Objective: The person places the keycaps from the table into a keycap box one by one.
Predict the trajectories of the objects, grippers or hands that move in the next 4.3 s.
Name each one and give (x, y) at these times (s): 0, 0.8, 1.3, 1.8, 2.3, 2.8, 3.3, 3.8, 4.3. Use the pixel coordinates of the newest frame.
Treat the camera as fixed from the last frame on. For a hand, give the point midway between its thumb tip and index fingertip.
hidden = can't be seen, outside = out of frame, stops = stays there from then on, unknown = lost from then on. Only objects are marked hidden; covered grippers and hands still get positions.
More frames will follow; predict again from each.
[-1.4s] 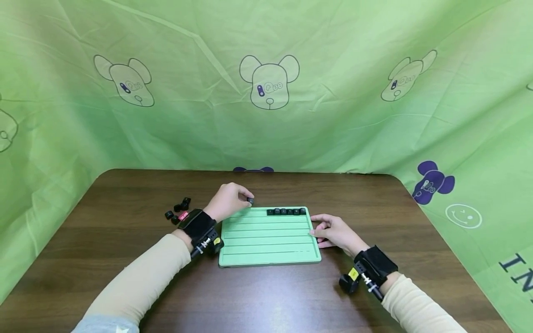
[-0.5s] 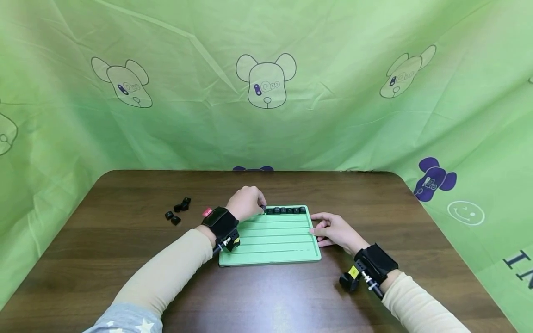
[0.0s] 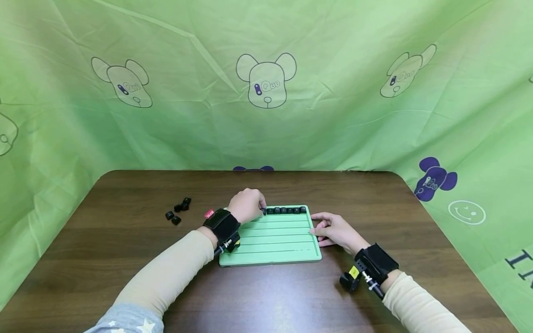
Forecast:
left hand: (268, 212) (268, 212) (274, 209) (262, 197) (214, 185) (192, 196) (192, 200) (192, 201) (196, 195)

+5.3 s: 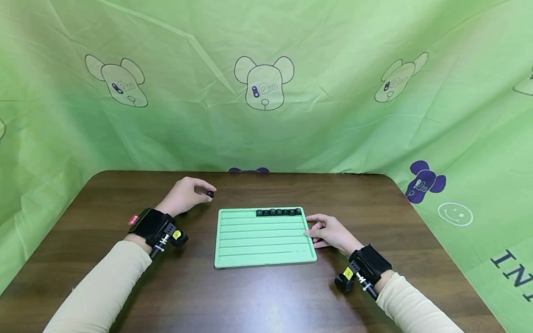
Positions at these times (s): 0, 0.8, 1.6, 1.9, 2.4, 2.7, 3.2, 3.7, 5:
black keycap: (210, 194) (240, 201) (252, 209) stops
left hand: (216, 196) (247, 203) (259, 213) (259, 215) (260, 214) (260, 213) (261, 214) (258, 203) (178, 207)

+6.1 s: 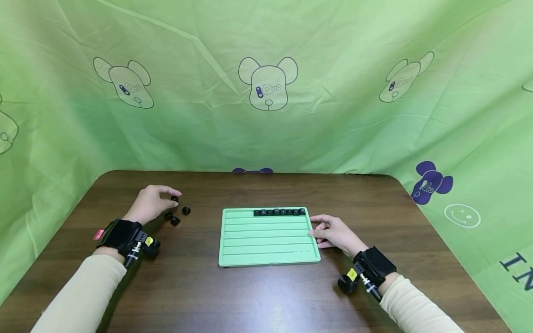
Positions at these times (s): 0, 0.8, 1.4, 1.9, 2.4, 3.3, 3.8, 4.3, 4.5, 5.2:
black keycap: (175, 199) (195, 201) (213, 200) (229, 195) (244, 203) (248, 211) (249, 211) stops
left hand: (182, 200) (202, 203) (221, 202) (237, 198) (252, 206) (255, 216) stops

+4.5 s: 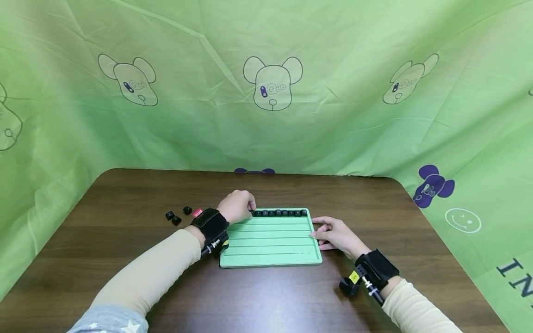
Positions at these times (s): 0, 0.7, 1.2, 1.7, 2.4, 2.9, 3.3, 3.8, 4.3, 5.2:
black keycap: (187, 210) (187, 210) (187, 210) (187, 210) (190, 205) (192, 206) (193, 202) (195, 200) (202, 199) (227, 197)
left hand: (256, 216) (257, 214) (245, 188) (211, 196) (197, 209) (198, 209) (200, 206) (203, 206) (210, 202) (235, 200)

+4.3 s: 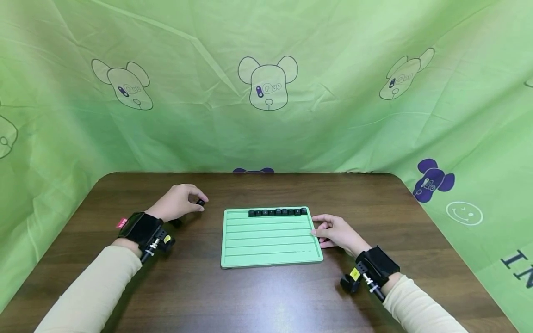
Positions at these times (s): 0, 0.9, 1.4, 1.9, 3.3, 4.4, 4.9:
black keycap: (201, 203) (226, 200) (237, 200) (243, 210) (246, 213) stops
left hand: (209, 206) (234, 202) (245, 203) (249, 214) (251, 217) (252, 207) (228, 198)

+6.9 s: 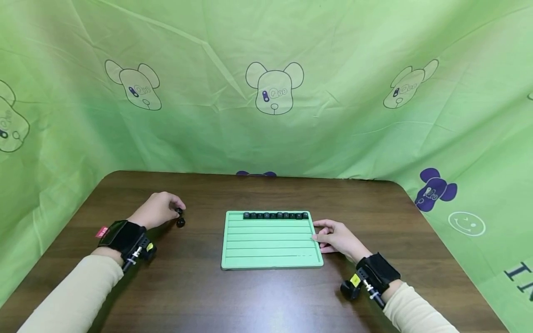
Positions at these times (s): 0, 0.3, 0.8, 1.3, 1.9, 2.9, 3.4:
black keycap: (179, 211) (186, 206) (209, 205) (226, 206) (236, 209) (239, 215) (240, 215)
left hand: (183, 213) (193, 208) (215, 207) (232, 209) (242, 212) (245, 219) (244, 218)

